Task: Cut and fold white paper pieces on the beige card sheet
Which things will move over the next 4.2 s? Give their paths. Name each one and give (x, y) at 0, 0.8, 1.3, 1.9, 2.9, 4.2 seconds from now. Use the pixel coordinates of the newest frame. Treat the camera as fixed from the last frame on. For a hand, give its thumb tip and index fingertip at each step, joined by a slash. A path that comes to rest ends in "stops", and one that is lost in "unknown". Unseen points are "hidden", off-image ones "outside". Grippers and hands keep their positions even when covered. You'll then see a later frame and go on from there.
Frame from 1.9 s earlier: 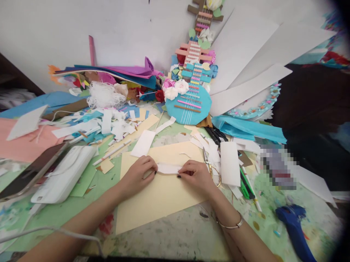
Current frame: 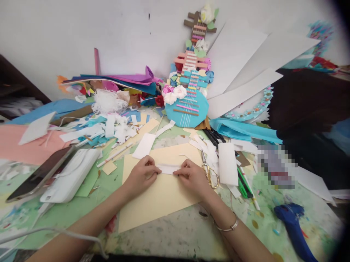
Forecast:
left hand: (155, 171)/(161, 173) (159, 183)/(169, 174) (162, 182)/(174, 173) (164, 183)/(179, 173) (155, 184)/(164, 174) (151, 171)/(156, 171)
right hand: (181, 175)/(174, 174) (182, 180)/(177, 177) (185, 186)/(176, 175) (192, 183)/(184, 175) (182, 185)/(175, 177) (187, 180)/(178, 177)

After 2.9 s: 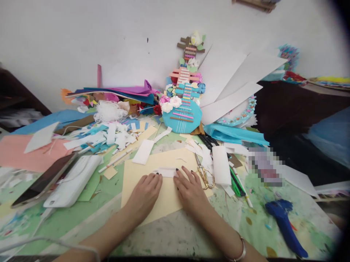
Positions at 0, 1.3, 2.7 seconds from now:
left hand: (154, 186)/(162, 177) (151, 173)/(155, 173) (158, 172)/(159, 173)
right hand: (180, 186)/(173, 179) (184, 181)/(176, 179) (177, 175)/(176, 173)

